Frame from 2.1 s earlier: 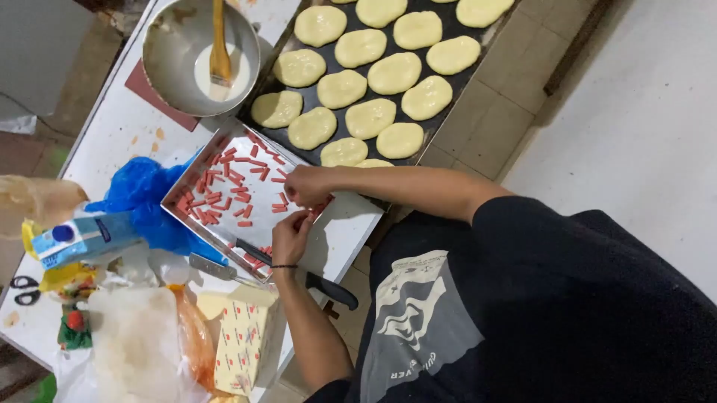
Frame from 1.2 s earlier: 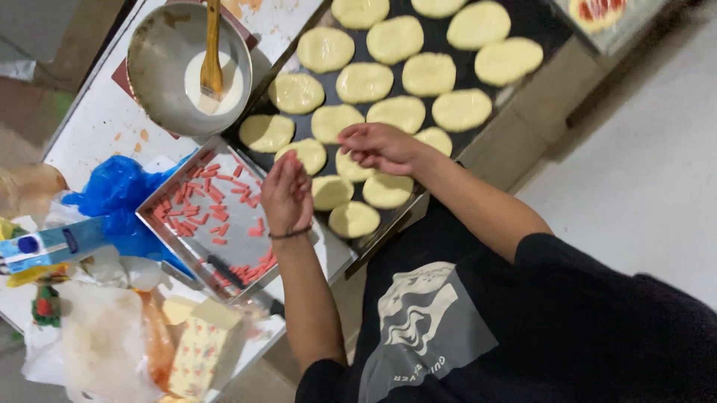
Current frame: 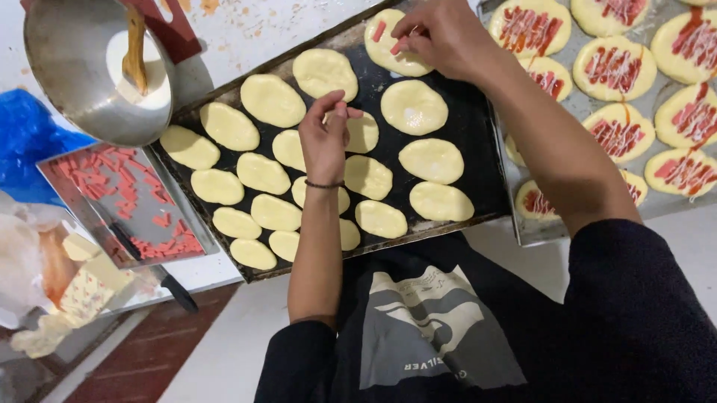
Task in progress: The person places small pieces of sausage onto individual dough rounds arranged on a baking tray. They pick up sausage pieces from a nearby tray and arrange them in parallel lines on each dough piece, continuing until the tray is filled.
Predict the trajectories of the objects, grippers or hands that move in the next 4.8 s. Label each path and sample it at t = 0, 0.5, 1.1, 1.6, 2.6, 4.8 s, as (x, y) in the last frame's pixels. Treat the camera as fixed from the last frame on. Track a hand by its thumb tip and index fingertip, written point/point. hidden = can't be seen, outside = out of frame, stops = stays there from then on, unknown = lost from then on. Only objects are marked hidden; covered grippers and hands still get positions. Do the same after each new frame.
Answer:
pink sausage strip: (398, 47) (391, 33) (392, 34) (392, 34) (392, 34) hidden
pink sausage strip: hidden hidden (435, 58) (420, 50) stops
pink sausage strip: hidden hidden hidden (318, 108) (288, 75) hidden
left hand: (341, 102)/(346, 94) (364, 75)/(364, 78) (374, 65)/(380, 52) (317, 99)/(312, 98) (316, 100)/(317, 97) (139, 241)/(129, 240)
right hand: (402, 38)/(397, 37) (397, 27)/(398, 18) (427, 54)/(433, 48) (410, 34)/(419, 28) (316, 97)/(319, 98) (223, 185)/(218, 181)

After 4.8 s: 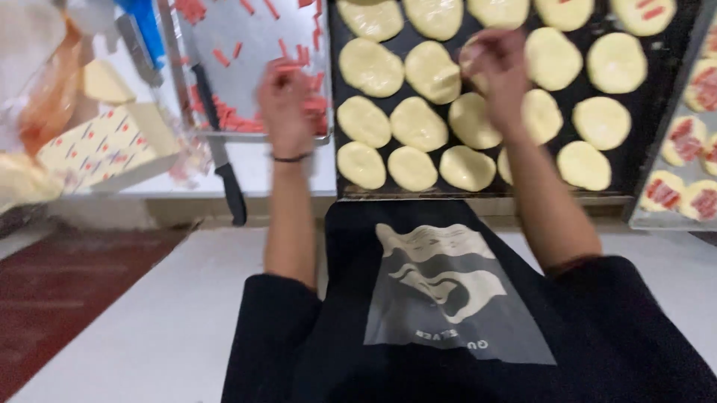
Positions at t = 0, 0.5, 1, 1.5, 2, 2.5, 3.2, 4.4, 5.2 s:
handful of sausage pieces: hidden (402, 133) (412, 172) (385, 172) (423, 170) (420, 182) (416, 198) (400, 184) (408, 187)
pink sausage strip: hidden (339, 138) (340, 163) (339, 164) (345, 153) stops
pink sausage strip: hidden hidden hidden hidden hidden (332, 170) (349, 164) (356, 161) (356, 161)
left hand: (314, 81)/(303, 73) (366, 136)/(368, 135) (355, 162)/(353, 154) (343, 164)/(342, 164) (343, 156)/(345, 149) (339, 167)/(339, 160) (349, 166)/(352, 162) (381, 192)/(388, 189) (335, 120)/(328, 99)
right hand: (480, 45)/(477, 37) (399, 109)/(386, 120) (397, 185)/(389, 164) (381, 174)/(374, 173) (415, 172)/(417, 165) (533, 109)/(543, 101) (419, 198)/(405, 198) (385, 191)/(388, 185) (395, 191)/(389, 186)

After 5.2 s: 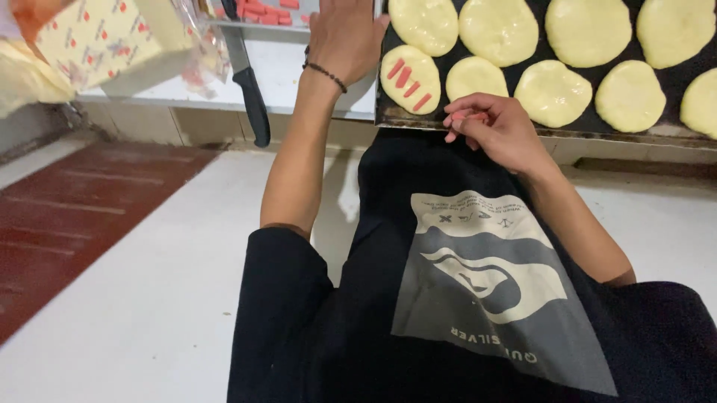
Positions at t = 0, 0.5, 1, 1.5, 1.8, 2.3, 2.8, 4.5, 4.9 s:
handful of sausage pieces: (470, 116) (489, 113) (488, 102) (487, 109) (537, 101) (537, 105) hidden hidden hidden
pink sausage strip: hidden hidden hidden hidden (440, 82) (463, 75) stops
left hand: (383, 16)/outside (355, 24)/(349, 20) (352, 23)/(358, 19) (480, 105)/(499, 90) (461, 87)/(465, 78) (479, 77)/(487, 71) (469, 101)/(461, 106) unknown
right hand: (452, 120)/(444, 113) (481, 110)/(473, 97) (490, 87)/(476, 83) (486, 91)/(475, 101) (516, 104)/(516, 89) (513, 107)/(514, 105) (469, 94)/(473, 90) (483, 114)/(482, 119) (481, 108)/(477, 109)

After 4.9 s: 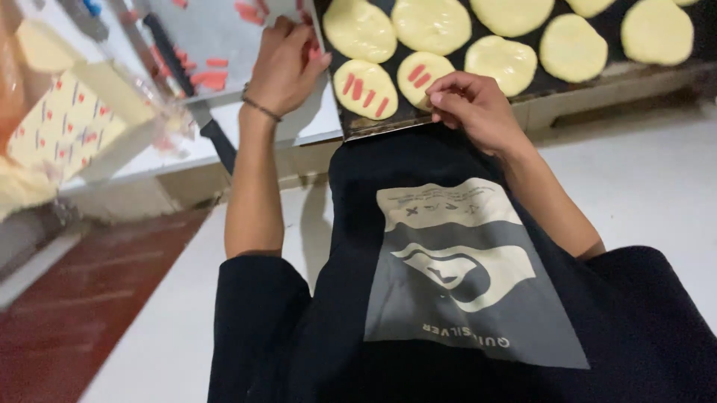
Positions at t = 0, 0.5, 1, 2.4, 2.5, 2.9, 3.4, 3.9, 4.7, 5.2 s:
handful of sausage pieces: hidden hidden hidden (601, 71) (611, 60) (628, 54) (592, 47) (599, 57) (611, 51) (608, 46)
pink sausage strip: (434, 96) (445, 86) stops
pink sausage strip: hidden hidden hidden (544, 89) (522, 80) (494, 44) (488, 48) stops
left hand: (326, 55)/(314, 45) (304, 53)/(313, 56) (296, 66)/(296, 50) (590, 78)/(588, 72) (571, 72)/(562, 65) (521, 40)/(524, 33) (557, 56)/(552, 53) (590, 76)/(591, 56) (567, 55)/(568, 56) (583, 73)/(589, 53)
right hand: (432, 96)/(428, 98) (439, 109)/(435, 111) (440, 119)/(437, 115) (581, 79)/(573, 85) (585, 69)/(582, 80) (595, 78)/(597, 72) (575, 63)/(554, 46) (580, 68)/(572, 60) (590, 60)/(591, 65) (573, 70)/(590, 54)

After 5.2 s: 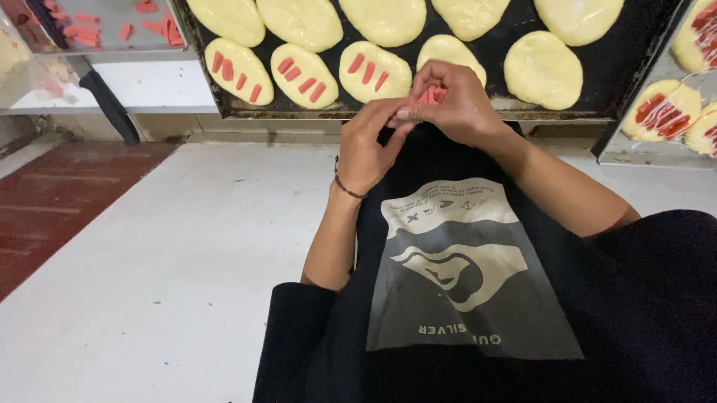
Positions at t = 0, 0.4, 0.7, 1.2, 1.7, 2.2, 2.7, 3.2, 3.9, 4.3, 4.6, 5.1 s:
handful of sausage pieces: (431, 96) (450, 94) (446, 105) (477, 128) (503, 107) (501, 110) (500, 104) (514, 104) (522, 116) (480, 119) hidden hidden
pink sausage strip: hidden hidden hidden hidden hidden (455, 93) (447, 72) stops
left hand: (403, 119)/(405, 101) (401, 92)/(398, 97) (416, 112)/(416, 101) (460, 116)/(465, 114) (461, 62)/(461, 64) (466, 96)/(473, 99) (470, 98)/(476, 87) (470, 84)/(471, 87) (489, 94)/(488, 91) (461, 131)/(475, 120) (372, 98)/(380, 89) (510, 50)/(504, 55)
right hand: (397, 113)/(415, 100) (441, 96)/(433, 82) (443, 108)/(432, 84) (476, 115)/(459, 78) (495, 113)/(476, 88) (480, 119)/(478, 96) (484, 108)/(482, 104) (497, 109)/(501, 97) (515, 128)/(517, 96) (460, 126)/(467, 101) (427, 133)/(428, 118) (496, 155)/(507, 140)

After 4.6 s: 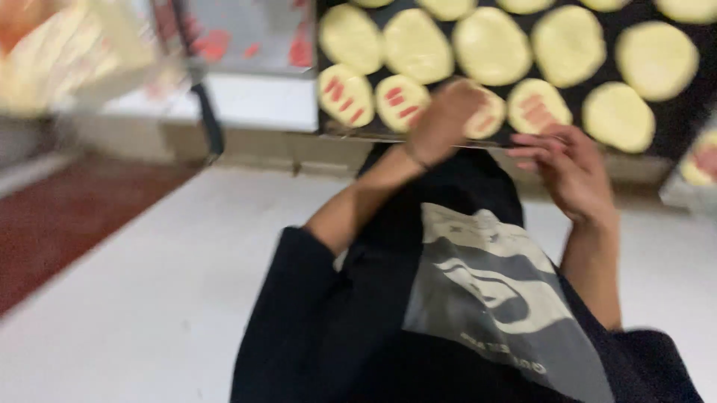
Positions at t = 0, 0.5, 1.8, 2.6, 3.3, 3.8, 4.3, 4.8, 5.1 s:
pink sausage strip: hidden (603, 92) (594, 104) (594, 104) (594, 104) (594, 104) (594, 104) (639, 103) (677, 112)
left hand: (483, 119)/(493, 112) (601, 91)/(593, 94) (300, 88)/(291, 50) (318, 59)/(307, 59) (425, 51)/(430, 72) (693, 135)/(703, 126) (658, 117)/(643, 102) (670, 108)/(664, 104) (677, 106)/(665, 107)
right hand: (540, 150)/(543, 137) (589, 177)/(603, 163) (469, 114)/(474, 110) (517, 145)/(520, 145) (535, 99)/(509, 100) (626, 121)/(612, 120) (662, 146)/(660, 142) (672, 142)/(671, 131) (670, 141)/(673, 128)

